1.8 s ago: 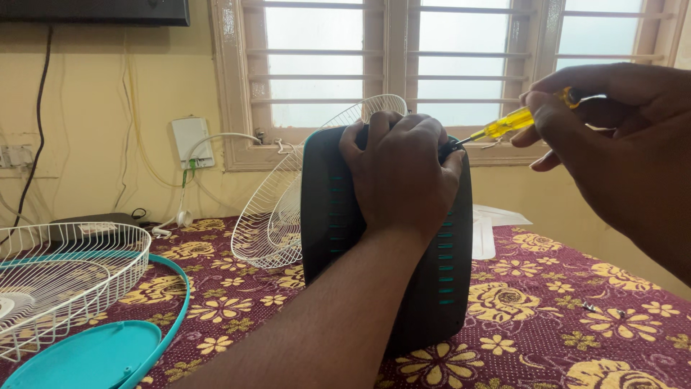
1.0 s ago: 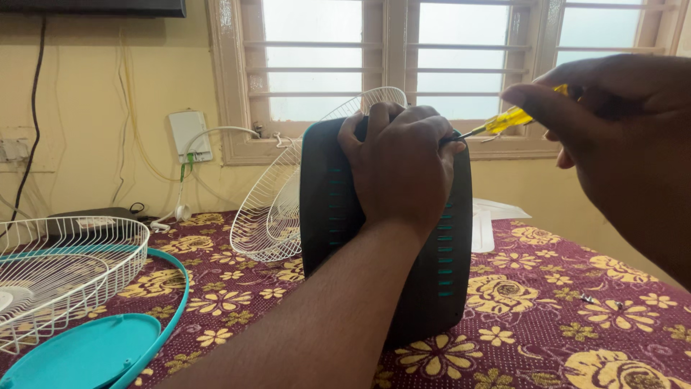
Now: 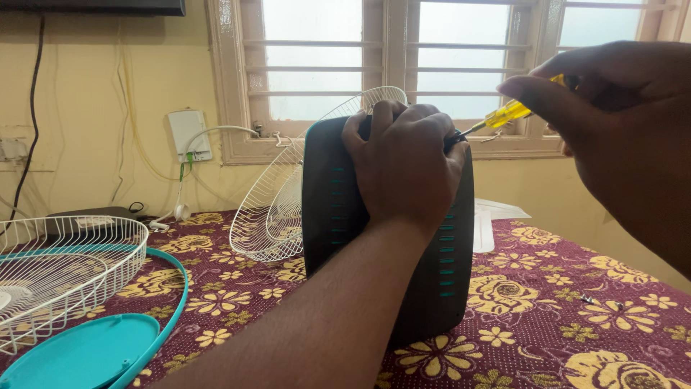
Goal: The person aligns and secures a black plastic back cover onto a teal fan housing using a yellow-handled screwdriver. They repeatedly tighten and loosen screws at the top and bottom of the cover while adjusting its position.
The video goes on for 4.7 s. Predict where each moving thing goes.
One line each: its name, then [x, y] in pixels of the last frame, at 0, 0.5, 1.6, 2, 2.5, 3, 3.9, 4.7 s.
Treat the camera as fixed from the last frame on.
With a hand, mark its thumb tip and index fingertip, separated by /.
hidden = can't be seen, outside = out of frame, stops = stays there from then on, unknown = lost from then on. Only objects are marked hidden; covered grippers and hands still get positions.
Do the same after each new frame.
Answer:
yellow-handled screwdriver: [512, 111] [515, 113] [512, 112] [512, 111] [516, 113] [514, 113] [533, 105] [543, 150]
left hand: [463, 146]/[450, 139] [462, 148]/[450, 143] [463, 148]/[449, 134] [463, 149]/[447, 133] [465, 148]/[448, 132] [465, 149]/[447, 134] [463, 146]/[448, 132] [452, 151]/[428, 110]
right hand: [517, 89]/[517, 94] [525, 90]/[527, 91] [511, 87]/[522, 93] [523, 86]/[524, 91] [524, 90]/[529, 97] [522, 92]/[527, 98] [508, 103]/[523, 107] [502, 133]/[476, 146]

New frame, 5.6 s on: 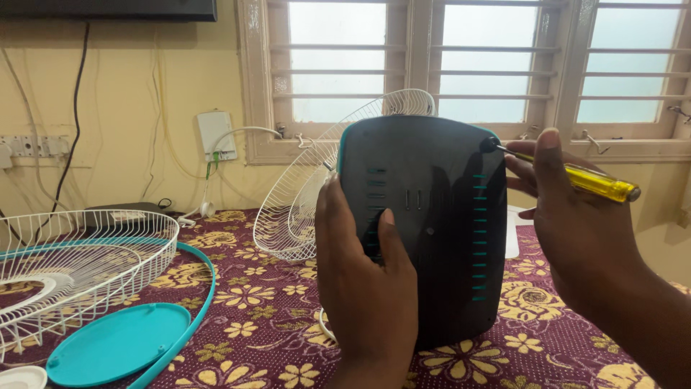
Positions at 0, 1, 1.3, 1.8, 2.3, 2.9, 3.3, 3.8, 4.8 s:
yellow-handled screwdriver: [574, 174] [577, 172] [581, 180] [582, 175] [577, 159] [562, 115] [552, 114] [530, 120] [532, 110]
teal fan housing with white grille: [341, 146] [342, 147] [343, 148] [326, 146] [325, 147] hidden hidden hidden hidden
screw with black rubber foot: [490, 144] [490, 144] [490, 144] [490, 144] [490, 144] [473, 141] stops
left hand: [383, 216]/[329, 181] [394, 209]/[328, 171] [393, 208]/[327, 171] [380, 206]/[313, 172] [380, 208]/[311, 175] [382, 208]/[310, 190] [376, 209]/[317, 201] [381, 205]/[326, 207] [378, 205]/[323, 205]
right hand: [546, 139]/[508, 155] [558, 134]/[518, 152] [567, 136]/[518, 149] [571, 130]/[515, 144] [556, 117]/[508, 141] [508, 127]/[525, 124] [564, 95]/[541, 97] [528, 92]/[559, 96] [545, 80]/[569, 107]

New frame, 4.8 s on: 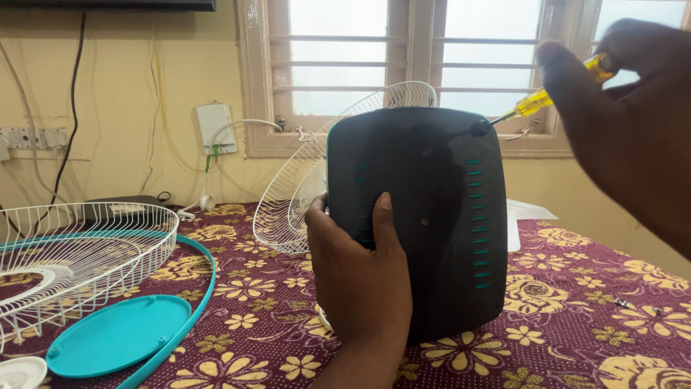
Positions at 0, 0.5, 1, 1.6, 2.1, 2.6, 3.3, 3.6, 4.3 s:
yellow-handled screwdriver: [542, 99] [560, 95] [548, 105] [546, 91] [551, 91] [533, 101] [550, 89] [556, 103] [548, 104]
right hand: [556, 67]/[581, 97] [591, 61]/[552, 76] [564, 83]/[566, 86] [590, 52]/[567, 64] [591, 58]/[588, 16] [550, 71]/[546, 63] [588, 70]/[583, 56] [586, 62]/[598, 103] [557, 79]/[565, 66]

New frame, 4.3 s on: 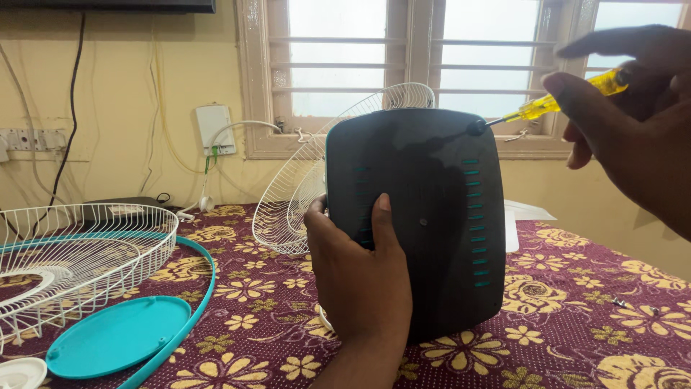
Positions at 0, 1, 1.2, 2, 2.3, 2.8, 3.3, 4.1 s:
yellow-handled screwdriver: [547, 105] [557, 101] [574, 101] [586, 175] [588, 167] [604, 153] [606, 161] [612, 111]
black plastic vented cover: [418, 223] [420, 221] [421, 223] [430, 220] [435, 220] [451, 217] [450, 222] [448, 224]
teal fan housing with white grille: hidden hidden hidden [338, 152] [339, 156] [347, 163] [349, 132] [356, 290]
screw with black rubber foot: [476, 128] [481, 126] [481, 128] [498, 125] [508, 124] [524, 115] [523, 116] [512, 114]
left hand: [382, 197]/[329, 196] [386, 195]/[331, 196] [384, 198]/[328, 193] [395, 199]/[335, 197] [401, 201]/[337, 196] [416, 200]/[341, 178] [497, 85]/[496, 64] [507, 95]/[492, 84]
right hand: [556, 79]/[565, 66] [581, 69]/[598, 121] [622, 47]/[623, 107] [522, 134]/[555, 140] [527, 130]/[570, 131] [541, 115]/[596, 114] [543, 126]/[596, 130] [527, 118]/[588, 126]

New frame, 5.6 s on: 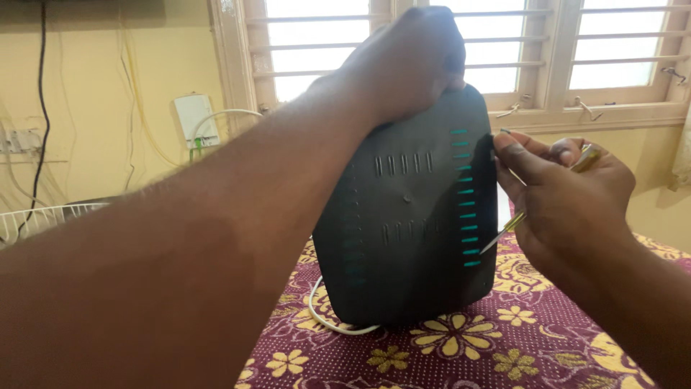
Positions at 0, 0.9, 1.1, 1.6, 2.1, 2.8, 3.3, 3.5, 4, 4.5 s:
yellow-handled screwdriver: [529, 207] [514, 218] [536, 220] [575, 243] [577, 298] [414, 329] [434, 316] [446, 316] [452, 331] [406, 350]
black plastic vented cover: [407, 201] [392, 210] [396, 209] [396, 156] [403, 158] [406, 121] [400, 119] [397, 119] [393, 120] [391, 119]
teal fan housing with white grille: [466, 200] [482, 188] [491, 187] [413, 291] [412, 289] [414, 251] [411, 255] [409, 255] stops
white power cord: [327, 323] [327, 323] [327, 323] [327, 323] [327, 323] [336, 314] [382, 320] [384, 320] [377, 320] [415, 270]
left hand: [457, 74]/[453, 70] [416, 132]/[287, 83] [368, 202]/[288, 192] [343, 125]/[343, 135] [352, 117]/[350, 134] [353, 80]/[347, 95] [346, 78]/[341, 93] [340, 79]/[337, 92] [336, 84]/[331, 101] [332, 83]/[329, 99]
right hand: [515, 139]/[554, 156] [498, 155]/[539, 176] [519, 157]/[555, 177] [542, 171]/[545, 180] [497, 315]/[518, 302] [392, 348]/[346, 296] [442, 349]/[442, 344] [451, 332]/[453, 332] [454, 355]/[423, 330] [418, 355]/[420, 338]

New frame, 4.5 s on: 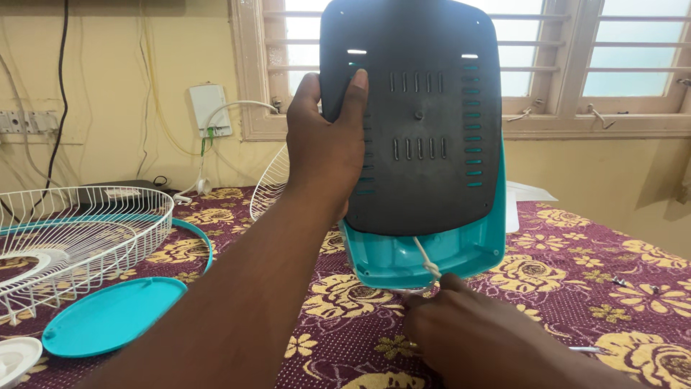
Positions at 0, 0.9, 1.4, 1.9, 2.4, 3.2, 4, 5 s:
yellow-handled screwdriver: [415, 344] [463, 323] [455, 337] [430, 332] [432, 346] [445, 357] [482, 303] [580, 221]
black plastic vented cover: [416, 115] [415, 151] [410, 149] [422, 171] [410, 178] [402, 178] [411, 183] [413, 192]
teal fan housing with white grille: [423, 253] [420, 282] [421, 280] [392, 297] [407, 301] [429, 298] [402, 307] hidden
white power cord: [428, 266] [429, 292] [409, 289] hidden hidden [408, 299] [418, 304] hidden
left hand: [361, 76]/[355, 92] [365, 113]/[348, 129] [350, 114]/[337, 133] [360, 137]/[329, 143] [342, 156]/[315, 176] [334, 161]/[313, 179] [349, 163]/[303, 135] [345, 168]/[302, 128]
right hand: [427, 349]/[429, 333] [467, 346]/[439, 321] [461, 350]/[418, 287] [447, 345]/[417, 311] [445, 366]/[431, 332] [443, 342]/[413, 296] [472, 299]/[447, 291] [518, 183]/[534, 201]

